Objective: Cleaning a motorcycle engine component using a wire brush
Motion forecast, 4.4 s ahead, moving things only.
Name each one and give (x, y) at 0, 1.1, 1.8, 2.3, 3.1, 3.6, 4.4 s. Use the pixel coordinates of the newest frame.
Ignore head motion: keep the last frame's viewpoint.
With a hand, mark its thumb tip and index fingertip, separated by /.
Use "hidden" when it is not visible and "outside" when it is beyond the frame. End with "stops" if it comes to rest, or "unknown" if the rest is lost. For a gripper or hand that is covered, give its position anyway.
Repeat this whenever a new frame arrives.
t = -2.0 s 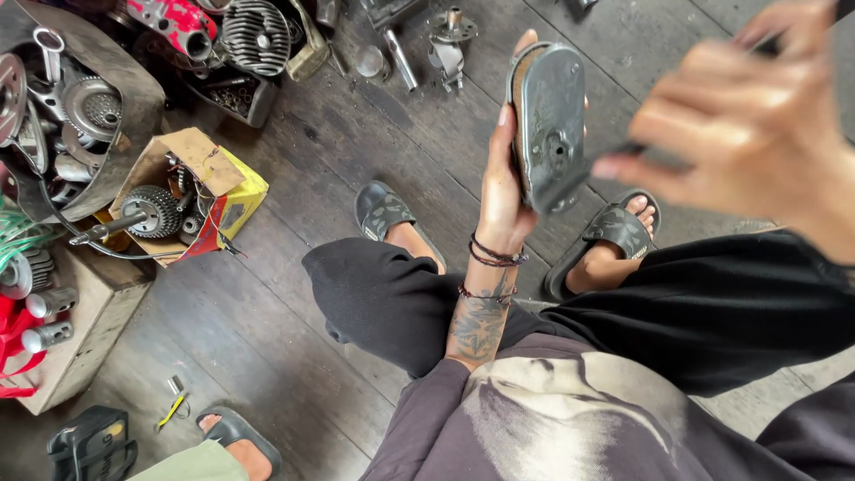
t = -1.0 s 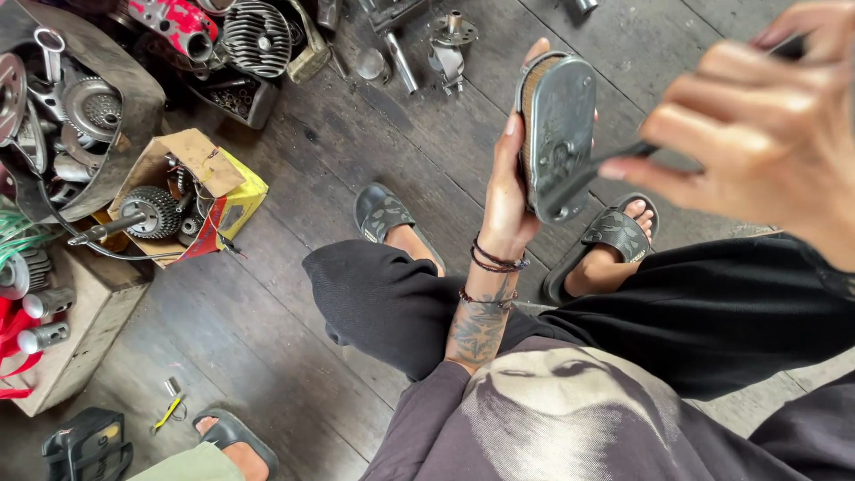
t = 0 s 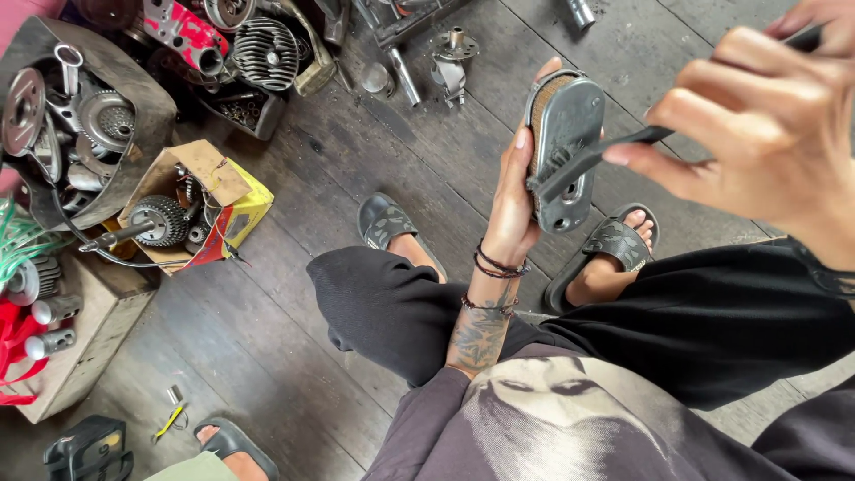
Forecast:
oval metal air filter: (565, 151) (577, 157) (571, 161) (580, 165) (567, 162) (568, 164) (521, 127)
black-handled wire brush: (652, 134) (666, 90) (611, 148) (619, 140) (652, 89) (604, 144) hidden
left hand: (528, 129)/(552, 77) (548, 129)/(577, 81) (551, 133)/(584, 81) (552, 138)/(585, 91) (535, 136)/(567, 99) (537, 137)/(571, 95) (477, 139)/(486, 71)
right hand: (608, 137)/(687, 117) (610, 143)/(675, 94) (582, 165)/(659, 131) (599, 170)/(677, 115) (594, 155)/(649, 102) (582, 159)/(641, 114) unknown

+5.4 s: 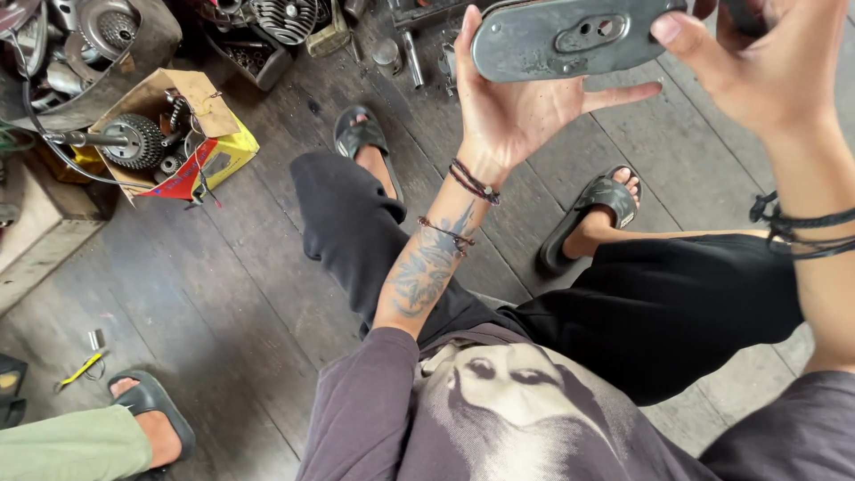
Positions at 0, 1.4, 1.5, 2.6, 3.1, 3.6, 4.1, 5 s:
oval metal air filter: (574, 36) (546, 26) (548, 25) (564, 23) outside outside (524, 59) (545, 41)
black-handled wire brush: hidden (603, 97) (597, 102) (620, 93) (613, 70) (643, 39) (641, 42) (639, 47)
left hand: (468, 7)/outside (469, 31)/(544, 12) (470, 31)/(546, 9) (486, 18)/(567, 8) outside outside (454, 38)/(552, 30) (459, 32)/(531, 18)
right hand: (655, 10)/(702, 32) (589, 88)/(628, 94) (577, 94)/(615, 100) (602, 87)/(645, 103) (594, 71)/(635, 91) (643, 35)/(672, 37) unknown

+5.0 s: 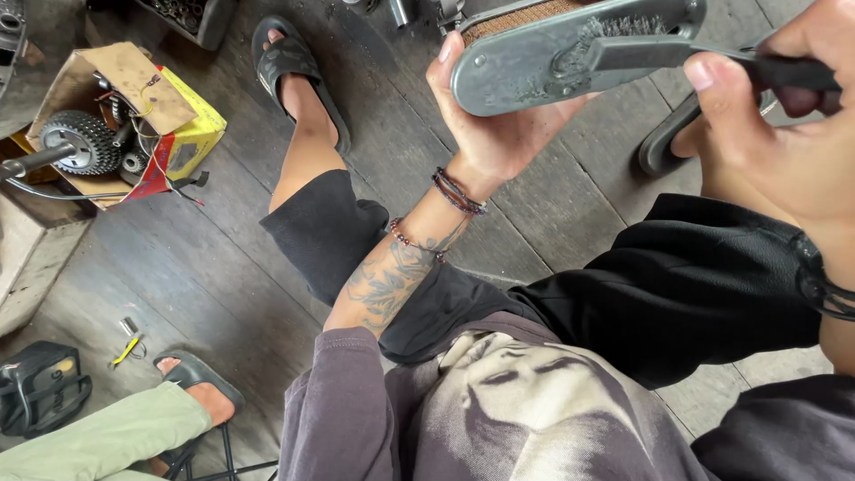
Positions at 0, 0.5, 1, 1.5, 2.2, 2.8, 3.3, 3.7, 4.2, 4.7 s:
oval metal air filter: (574, 56) (571, 49) (525, 142) (497, 181) (498, 170) (512, 185) (527, 178) (539, 167) (552, 170) (559, 121)
black-handled wire brush: (715, 56) (639, 123) (644, 169) (596, 196) (611, 207) (622, 222) (589, 222) (617, 218) (606, 216) (654, 137)
left hand: (450, 40)/(555, 24) (449, 44)/(582, 8) (449, 112)/(537, 116) (422, 167)/(507, 156) (426, 160)/(505, 143) (439, 169)/(524, 168) (439, 164)/(539, 159) (446, 156)/(554, 144) (462, 156)/(568, 146) (455, 115)/(591, 77)
right hand: (673, 73)/(736, 103) (612, 121)/(697, 148) (634, 176)/(671, 166) (610, 205)/(604, 185) (627, 213)/(625, 203) (635, 230)/(627, 222) (622, 224)/(618, 212) (648, 233)/(639, 213) (642, 222)/(636, 205) (651, 159)/(664, 148)

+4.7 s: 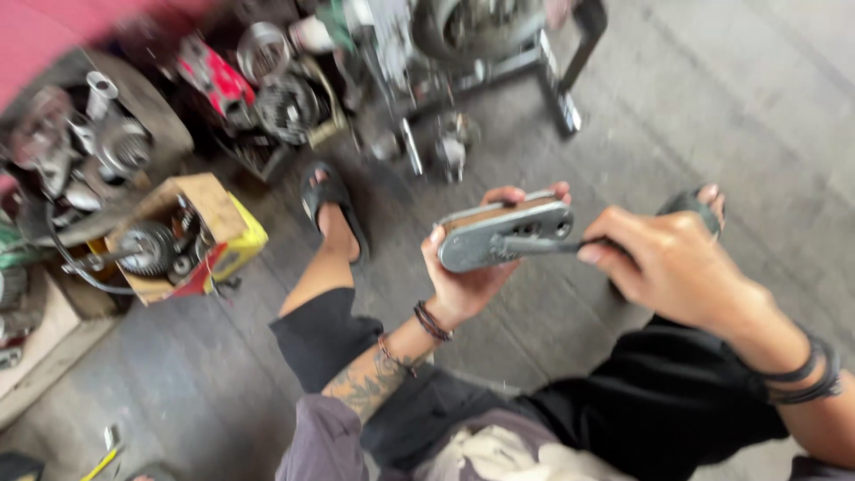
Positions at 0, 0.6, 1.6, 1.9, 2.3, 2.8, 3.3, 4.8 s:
oval metal air filter: (505, 232) (534, 161) (481, 126) (497, 128) (494, 125) (498, 141) (534, 147) (533, 179)
black-handled wire brush: (584, 244) (647, 149) (558, 185) (551, 179) (565, 171) (545, 203) (611, 155) (640, 145)
left hand: (439, 231)/(521, 207) (449, 161)/(569, 104) (389, 131)/(496, 89) (412, 132)/(508, 98) (405, 129)/(502, 94) (399, 145)/(505, 112) (446, 129)/(559, 121) (531, 146)/(547, 185)
right hand: (585, 260)/(593, 252) (616, 153)/(638, 159) (560, 190)/(590, 214) (550, 189)/(582, 211) (558, 178)/(594, 204) (542, 206)/(572, 217) (600, 171)/(636, 197) (613, 144)/(674, 147)

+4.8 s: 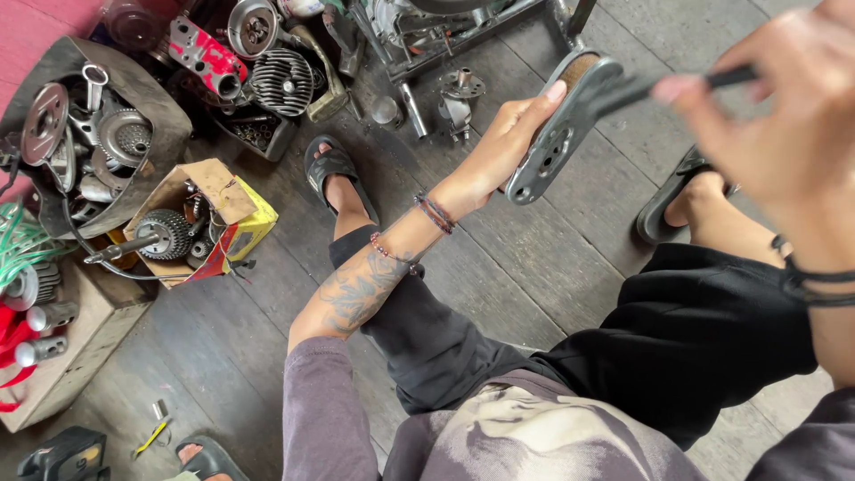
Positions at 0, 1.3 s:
black-handled wire brush: (688, 84) (674, 101)
right hand: (656, 85)/(728, 85) (637, 119)/(709, 111)

